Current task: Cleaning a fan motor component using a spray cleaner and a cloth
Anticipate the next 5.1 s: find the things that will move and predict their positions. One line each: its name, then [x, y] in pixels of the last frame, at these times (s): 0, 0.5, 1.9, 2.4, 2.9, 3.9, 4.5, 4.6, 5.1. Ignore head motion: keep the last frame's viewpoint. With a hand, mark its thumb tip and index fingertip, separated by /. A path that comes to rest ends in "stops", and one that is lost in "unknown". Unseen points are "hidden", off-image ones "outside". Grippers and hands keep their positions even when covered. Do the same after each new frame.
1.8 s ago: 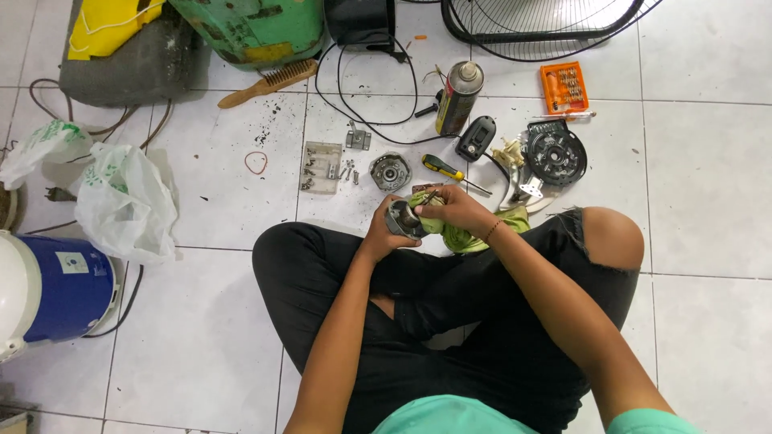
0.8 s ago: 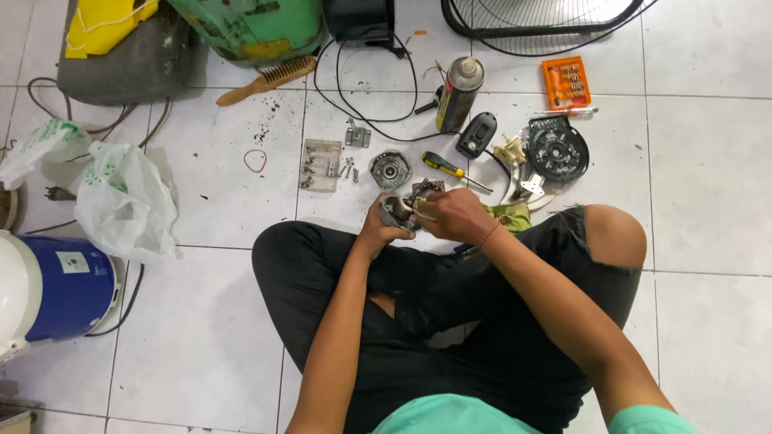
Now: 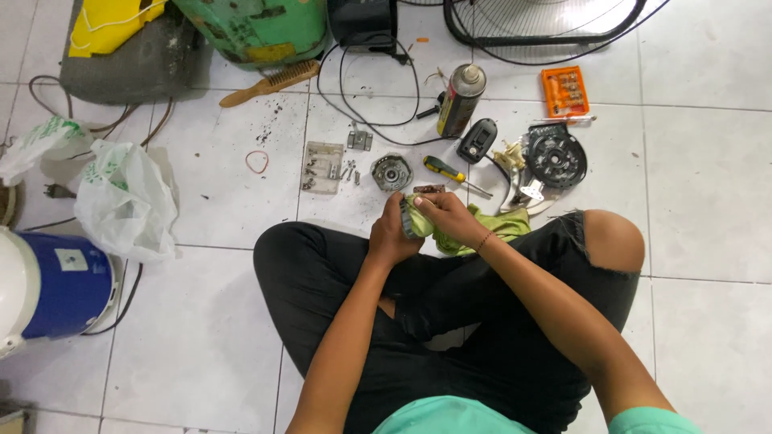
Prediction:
green cloth: [492, 227] [506, 223] [460, 202] [462, 235] [460, 234] [505, 222] [499, 222] stops
metal motor housing with rotor and shaft: [409, 218] [395, 211] [398, 210] [401, 215] [400, 215] [400, 216] [403, 219] [407, 221] [392, 211]
right hand: [417, 201]/[411, 211] [418, 212]/[413, 197] [449, 170]/[447, 150] [422, 209]/[421, 202] [422, 211]/[417, 205] [418, 226]/[424, 219] [408, 220]/[418, 212] [413, 216]/[415, 208] [413, 219]/[408, 203]

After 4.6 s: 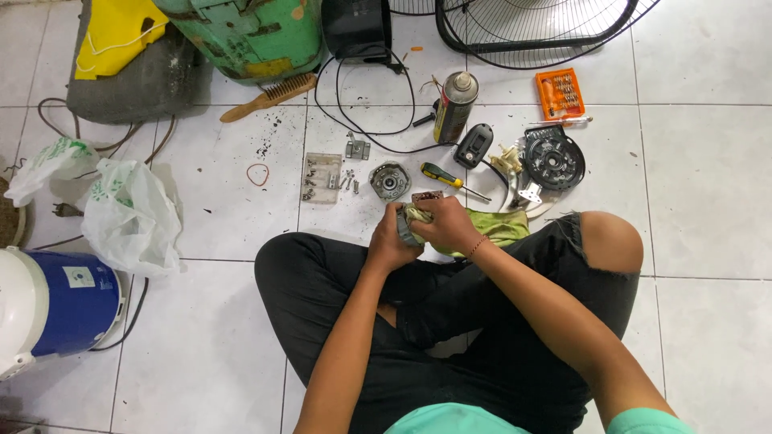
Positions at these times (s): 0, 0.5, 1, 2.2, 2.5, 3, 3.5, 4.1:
green cloth: [495, 227] [495, 227] [484, 228] [490, 225] [493, 226] [465, 233] [492, 228] [490, 227]
metal motor housing with rotor and shaft: [405, 225] [390, 217] [393, 216] [402, 220] [405, 212] [391, 213] [395, 219] [398, 225]
left hand: [423, 244]/[406, 209] [417, 226]/[386, 200] [416, 231]/[389, 204] [427, 239]/[402, 202] [419, 230]/[409, 209] [390, 206]/[391, 206] [409, 214]/[403, 205] [404, 220]/[404, 220]
right hand: [410, 221]/[413, 213] [410, 224]/[405, 208] [423, 200]/[420, 199] [415, 212]/[418, 210] [421, 196]/[436, 208] [426, 194]/[432, 186] [412, 205]/[411, 201] [407, 210]/[409, 206]

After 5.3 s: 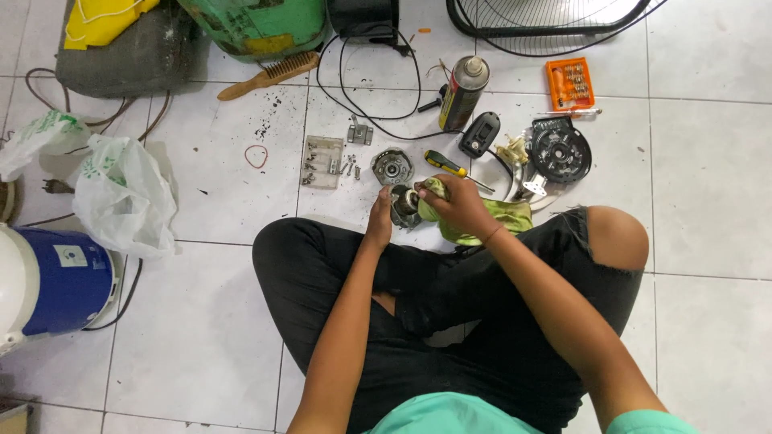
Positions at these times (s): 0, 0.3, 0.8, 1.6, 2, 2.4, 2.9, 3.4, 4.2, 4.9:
green cloth: [497, 217] [463, 218] [466, 221] [634, 150] [682, 148] [615, 156] [563, 162] [560, 171] stops
metal motor housing with rotor and shaft: [404, 205] [409, 201] [408, 201] [382, 190] [383, 190] [383, 186] [377, 186] [383, 181] [408, 202] [414, 202]
left hand: [384, 184]/[387, 181] [416, 219]/[403, 179] [411, 217]/[401, 184] [363, 194]/[378, 185] [363, 187]/[379, 182] [363, 185]/[379, 180] [357, 185]/[372, 181] [368, 180]/[374, 187] [402, 187]/[391, 206] [405, 191]/[404, 187]
right hand: [423, 195]/[426, 190] [437, 181]/[435, 183] [432, 186]/[433, 190] [663, 79]/[651, 78] outside/[767, 43] unknown

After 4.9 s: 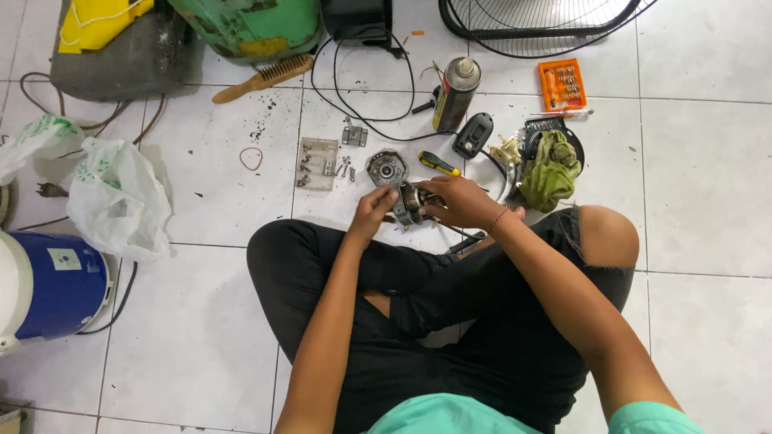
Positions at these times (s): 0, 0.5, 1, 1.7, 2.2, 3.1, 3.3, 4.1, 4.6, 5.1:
green cloth: [549, 172] [549, 172] [549, 172] [549, 172] [549, 172] [553, 165] [601, 143] [486, 202] [476, 206] [476, 204]
metal motor housing with rotor and shaft: [408, 203] [371, 212] [376, 205] hidden hidden hidden hidden [366, 207] stops
round metal motor end cover: [386, 168] [386, 168] [386, 170] [382, 186] [386, 200] [385, 201] [390, 200] [404, 207] stops
left hand: [399, 192]/[398, 188] [368, 235]/[370, 191] [396, 223]/[374, 182] [349, 173]/[391, 175] [356, 182]/[399, 176] [359, 183]/[408, 185] [362, 183]/[411, 186] [374, 191]/[412, 196] [392, 184]/[394, 180] [387, 182]/[387, 178]
right hand: [423, 212]/[418, 188] [408, 202]/[411, 190] [405, 187]/[400, 180] [398, 204]/[399, 201] [422, 182]/[424, 184] [584, 157]/[582, 164] [703, 125]/[677, 112] [419, 194]/[416, 192] [421, 207]/[411, 200] [415, 210]/[408, 207]

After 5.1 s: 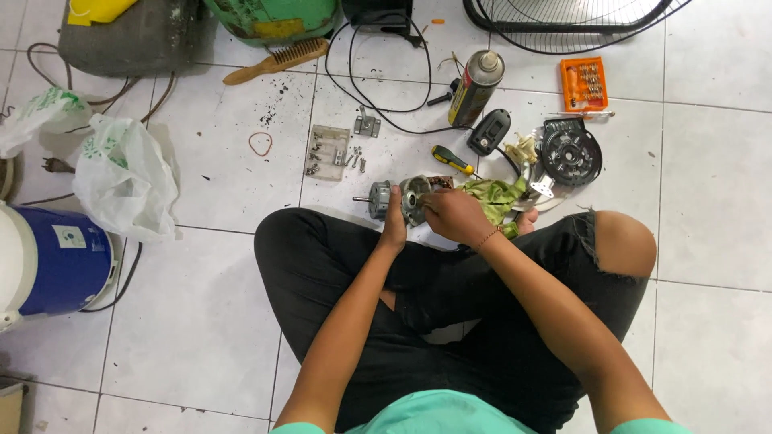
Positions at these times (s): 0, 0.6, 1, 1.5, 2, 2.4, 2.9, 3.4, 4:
green cloth: [495, 203] [491, 202] [491, 202] [486, 203] [486, 203] [477, 213] [478, 213] [476, 216] [492, 203]
left hand: [402, 175]/[401, 171] [394, 189]/[414, 185] [397, 186]/[417, 187] [384, 179]/[407, 180] [385, 184]/[408, 185] [382, 185]/[405, 185] [387, 184]/[410, 187] [375, 178]/[402, 186] [389, 192]/[407, 184]
right hand: [428, 205]/[421, 201] [420, 200]/[412, 192] [415, 208]/[410, 206] [412, 210]/[407, 206] [415, 210]/[411, 199] [417, 213]/[412, 198] [414, 213]/[410, 200] [436, 201]/[428, 187] [431, 208]/[422, 201]

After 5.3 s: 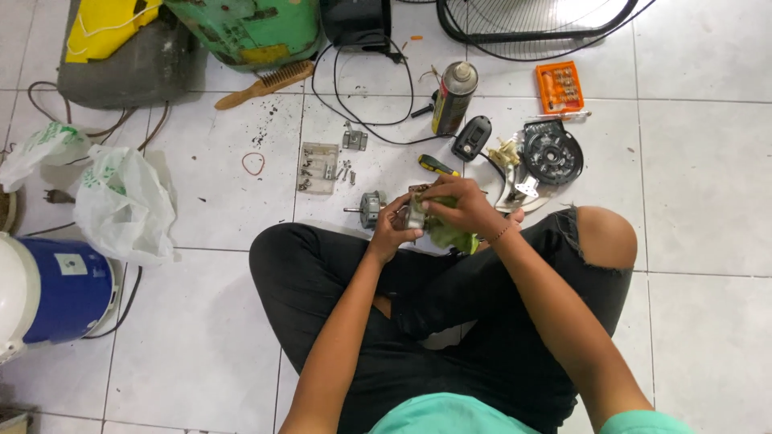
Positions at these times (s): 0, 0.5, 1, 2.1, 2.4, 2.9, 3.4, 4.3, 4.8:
left hand: [425, 235]/[417, 199] [435, 231]/[417, 193] [431, 228]/[409, 189] [426, 222]/[406, 187] [426, 226]/[408, 188] [429, 232]/[416, 186] [432, 237]/[419, 189] [439, 227]/[403, 182] [436, 231]/[414, 190]
right hand: [423, 206]/[421, 198] [435, 209]/[428, 200] [432, 192]/[429, 186] [426, 212]/[423, 202] [443, 186]/[440, 179] [430, 202]/[425, 191] [429, 206]/[423, 192] [428, 187]/[423, 188] [422, 196]/[420, 195]

